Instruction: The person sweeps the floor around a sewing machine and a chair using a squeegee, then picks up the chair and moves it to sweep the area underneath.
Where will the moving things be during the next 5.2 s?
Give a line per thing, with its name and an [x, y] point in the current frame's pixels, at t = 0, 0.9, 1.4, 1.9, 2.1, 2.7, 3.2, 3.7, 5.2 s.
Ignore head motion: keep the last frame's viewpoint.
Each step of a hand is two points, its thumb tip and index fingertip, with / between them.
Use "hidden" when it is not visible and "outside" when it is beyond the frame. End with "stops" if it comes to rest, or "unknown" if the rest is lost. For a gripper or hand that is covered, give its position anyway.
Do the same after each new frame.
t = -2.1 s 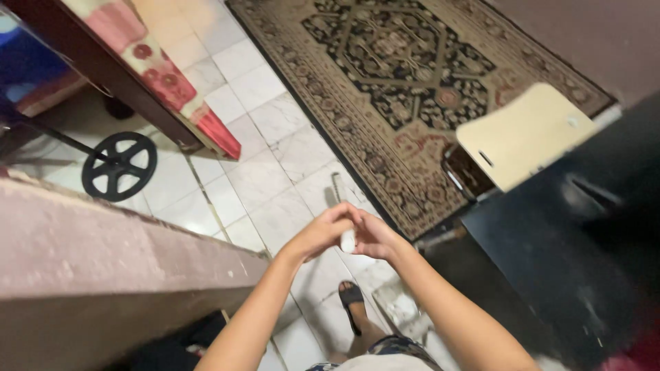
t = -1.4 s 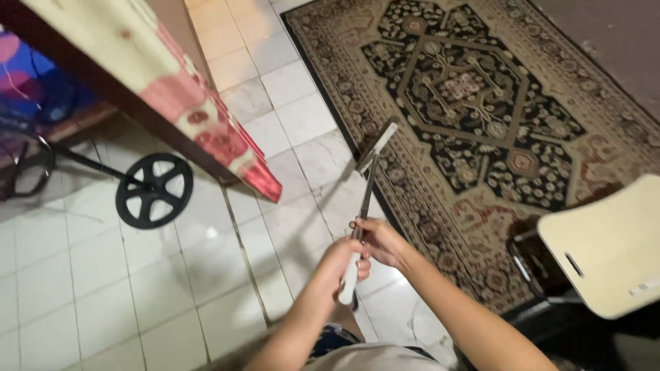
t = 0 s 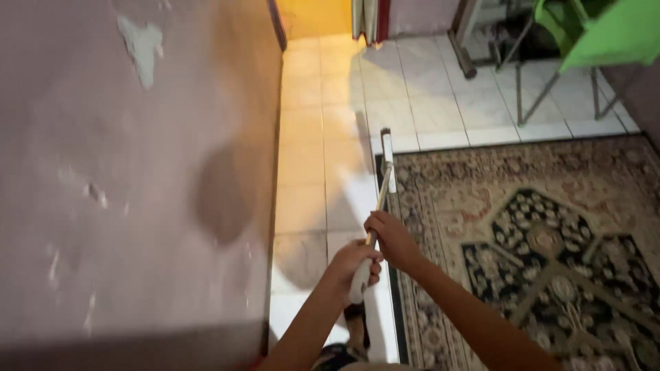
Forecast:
long-handled floor squeegee: [381, 202] [378, 50] outside outside outside outside outside outside outside
left hand: [378, 251]/[375, 245] [364, 83]/[362, 71] [336, 20]/[333, 10] outside outside outside outside outside outside
right hand: [372, 234]/[370, 229] [374, 85]/[370, 81] [341, 25]/[338, 21] outside outside outside [276, 5]/[288, 6] outside outside

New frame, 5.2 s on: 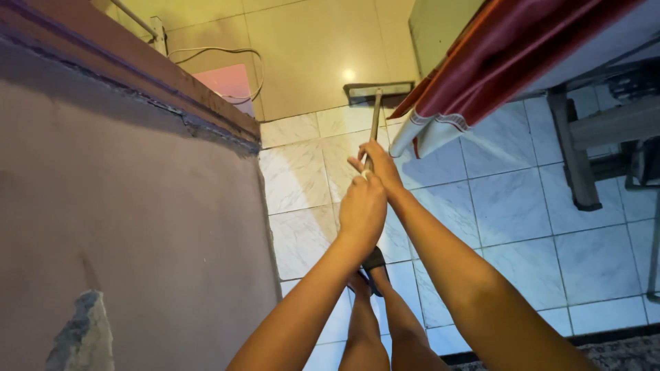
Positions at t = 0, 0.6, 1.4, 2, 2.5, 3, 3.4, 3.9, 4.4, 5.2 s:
long-handled floor squeegee: [373, 136] [319, 186] [341, 261] [427, 265] [473, 210] [569, 234] [566, 234] [629, 176] [626, 268] [624, 222]
left hand: [370, 188]/[366, 176] [286, 262]/[290, 244] [310, 343]/[314, 324] [405, 316]/[404, 299] [462, 244]/[457, 244] [556, 293]/[562, 272] [556, 275]/[571, 256] [609, 222]/[602, 217] [584, 285]/[592, 276] [597, 246]/[630, 223]
right hand: [360, 152]/[363, 157] [280, 206]/[300, 207] [308, 263]/[325, 277] [392, 253]/[400, 270] [441, 220]/[450, 225] [516, 222]/[518, 241] [522, 230]/[528, 248] [570, 171]/[572, 184] [576, 240]/[564, 261] [584, 204]/[571, 214]

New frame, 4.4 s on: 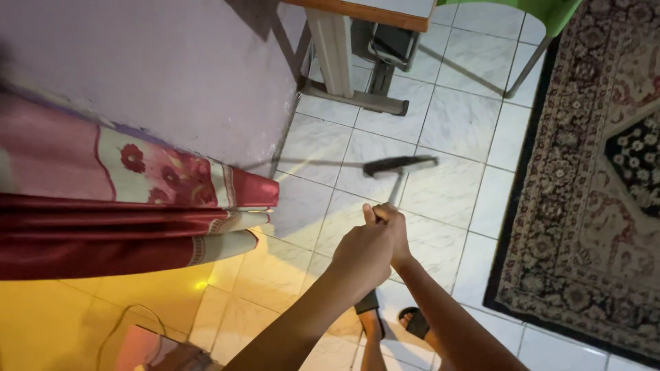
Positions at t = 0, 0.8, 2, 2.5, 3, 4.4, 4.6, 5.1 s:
long-handled floor squeegee: [394, 196] [368, 165] [450, 169] [478, 118] [494, 64] [515, 26] [521, 33] outside
green plastic armchair: [531, 15] [531, 15] [531, 15] [531, 15] [531, 15] outside outside outside
left hand: [377, 254]/[377, 238] [364, 209]/[359, 174] [417, 216]/[417, 199] [461, 129]/[462, 118] [476, 10]/[467, 20] outside outside outside
right hand: [364, 207]/[379, 224] [348, 175]/[354, 184] [402, 171]/[415, 191] [463, 153]/[470, 130] outside outside outside outside

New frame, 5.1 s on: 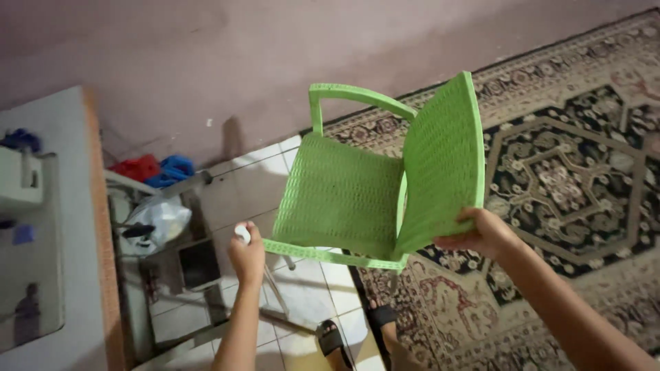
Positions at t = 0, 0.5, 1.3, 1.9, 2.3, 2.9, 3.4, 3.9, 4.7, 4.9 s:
long-handled floor squeegee: [272, 284] [309, 236] [326, 215] [294, 230] [274, 250] [273, 157] [274, 187] [258, 165] [210, 180] [206, 202]
green plastic armchair: [371, 196] [443, 199] [506, 218] [493, 193] stops
left hand: [251, 223]/[253, 226] [294, 182]/[294, 187] [316, 172]/[316, 179] [274, 195]/[271, 207] [257, 240]/[247, 245] [283, 187]/[281, 184] [274, 178]/[272, 182] [259, 178]/[260, 175] [209, 208]/[206, 202] [204, 229]/[203, 224]
right hand: [454, 213]/[449, 210] [527, 237]/[516, 236] [601, 287]/[587, 287] [485, 217]/[489, 201] [275, 253]/[274, 240] [284, 178]/[280, 175] [279, 216]/[273, 204] [275, 187]/[261, 179] [226, 199]/[222, 198] [220, 218]/[216, 221]

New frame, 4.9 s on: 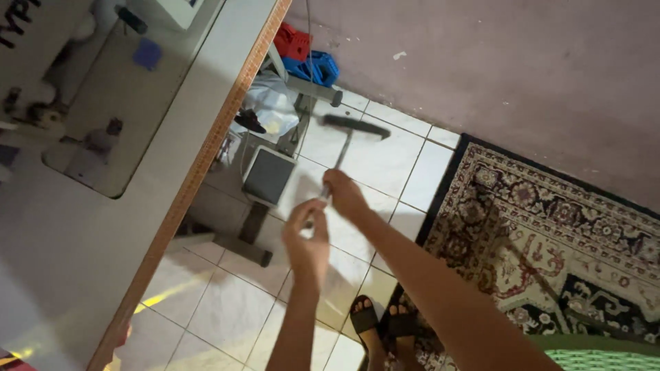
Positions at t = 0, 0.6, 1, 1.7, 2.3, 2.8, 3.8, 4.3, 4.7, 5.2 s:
long-handled floor squeegee: [338, 165] [315, 173] [315, 182] [316, 232] [327, 262] [306, 281] [273, 363] [282, 364] [324, 291] outside
left hand: [321, 211]/[324, 203] [296, 219]/[300, 213] [308, 217]/[309, 215] [311, 282]/[314, 279] [321, 325]/[324, 320] [304, 368]/[305, 362] outside outside [298, 369]/[300, 361] outside
right hand: [331, 182]/[325, 182] [314, 193]/[307, 190] [314, 201]/[309, 197] [317, 252]/[312, 249] [322, 271]/[320, 275] [311, 290]/[307, 292] [286, 357]/[279, 357] [292, 353]/[288, 355] [328, 285]/[319, 281] outside

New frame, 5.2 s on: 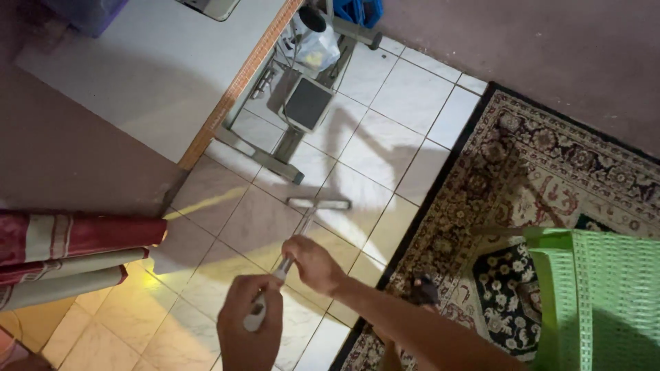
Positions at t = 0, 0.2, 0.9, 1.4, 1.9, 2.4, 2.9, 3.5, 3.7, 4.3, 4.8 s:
long-handled floor squeegee: [301, 233] [340, 193] [403, 221] [396, 223] [375, 228] [348, 240] [393, 217] [551, 271] [517, 263] [504, 254] [431, 283]
green plastic armchair: [603, 304] [603, 304] [603, 304] [603, 304] [603, 304] [603, 304] [603, 304] [603, 304] outside outside outside
left hand: [272, 287]/[273, 283] [308, 235]/[308, 234] [405, 269]/[402, 261] [387, 282]/[384, 270] [320, 272]/[339, 250] [292, 263]/[297, 262] [432, 247]/[412, 243] [568, 295]/[549, 282] [533, 284]/[503, 267] [517, 272]/[497, 265] [484, 223]/[471, 224]
right hand: [300, 259]/[290, 258] [334, 211]/[323, 204] [383, 240]/[383, 232] [379, 240]/[377, 233] [346, 216]/[346, 231] [323, 224]/[320, 238] [384, 211]/[403, 196] outside outside outside outside

